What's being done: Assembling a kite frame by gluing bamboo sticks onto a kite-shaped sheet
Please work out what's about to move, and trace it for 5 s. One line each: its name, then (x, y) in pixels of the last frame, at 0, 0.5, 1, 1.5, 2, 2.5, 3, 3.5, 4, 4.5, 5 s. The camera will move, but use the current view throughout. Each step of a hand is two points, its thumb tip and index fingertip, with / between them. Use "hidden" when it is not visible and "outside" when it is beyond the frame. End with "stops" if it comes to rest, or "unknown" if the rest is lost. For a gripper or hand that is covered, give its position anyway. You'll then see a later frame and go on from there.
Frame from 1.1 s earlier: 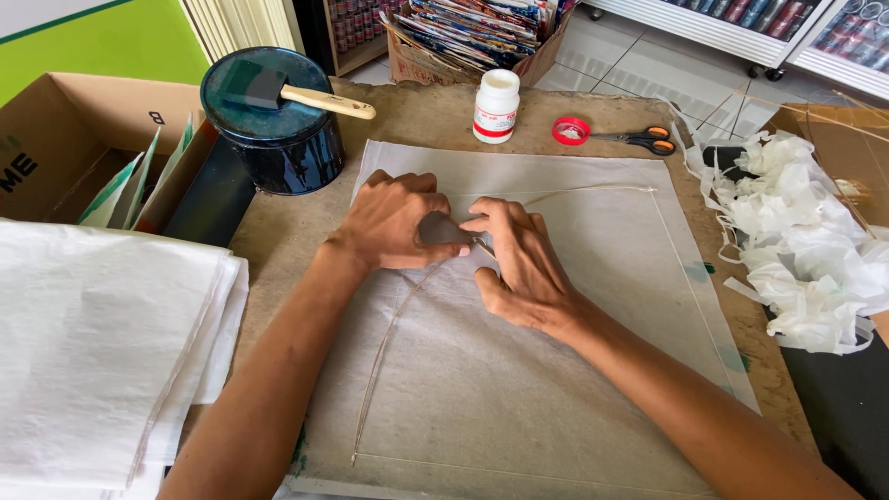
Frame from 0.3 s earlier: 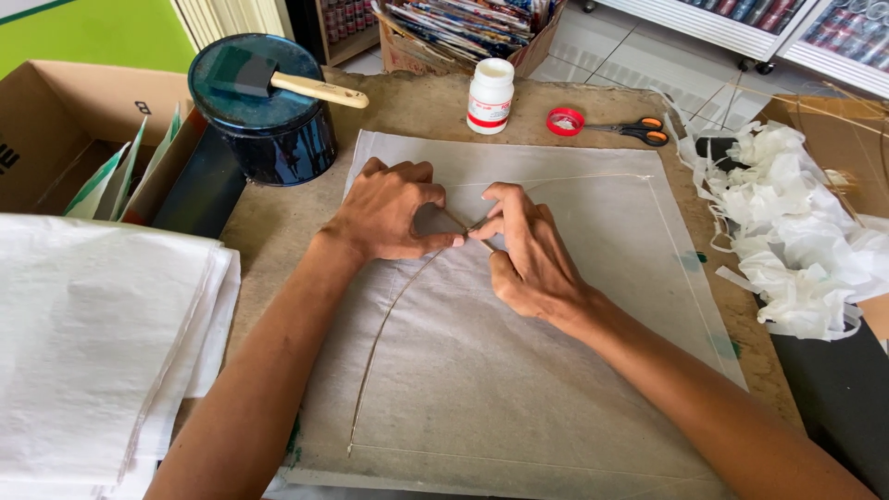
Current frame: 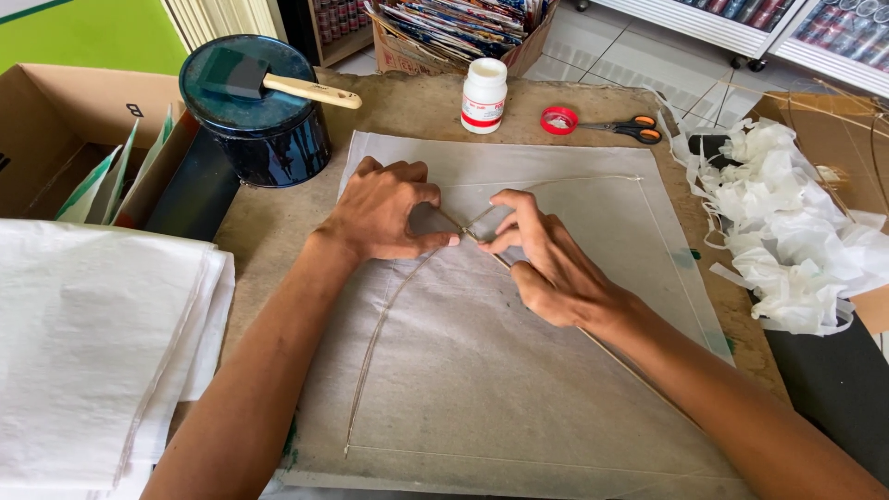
bamboo kite frame with string: (500, 260) (502, 258) (504, 263) (512, 269) (526, 281) (540, 296) (549, 303) (548, 303) (536, 295) (531, 292) (516, 288)
left hand: (449, 240)/(433, 212) (452, 233)/(434, 214) (451, 234)/(432, 214) (480, 250)/(478, 249) (470, 268)/(477, 267) (495, 295)/(503, 296) (497, 294)/(506, 294) (502, 288)/(512, 297) (516, 266)/(532, 268) (549, 213)/(556, 206) (600, 195)/(603, 185)
right hand: (522, 274)/(490, 211) (506, 262)/(482, 204) (552, 296)/(514, 232) (561, 304)/(518, 239) (597, 331)/(543, 259) (608, 335)/(563, 262) (659, 352)/(589, 297) (612, 338)/(571, 290) (577, 281)/(569, 262) (587, 234)/(587, 217) (622, 210)/(636, 176)

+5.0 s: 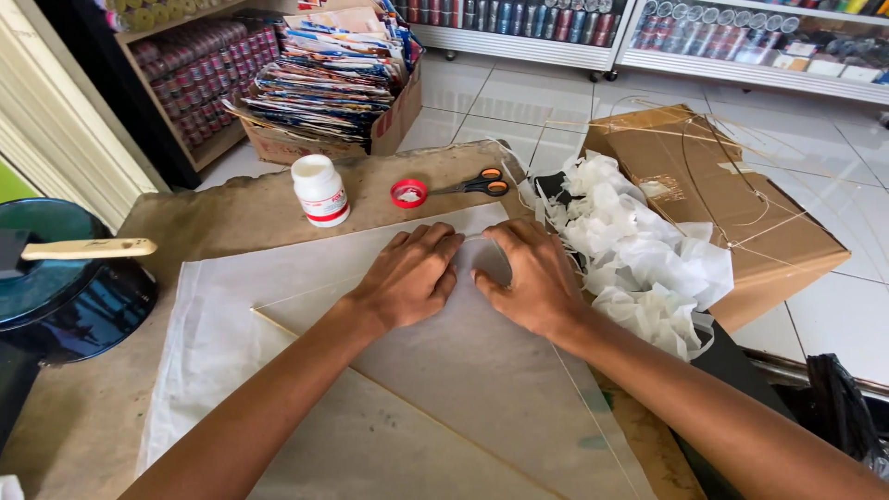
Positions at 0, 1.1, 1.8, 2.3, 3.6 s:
right hand: (478, 274)/(482, 237) (476, 274)/(475, 218) (478, 278)/(474, 217) (492, 259)/(480, 200) (500, 244)/(481, 202)

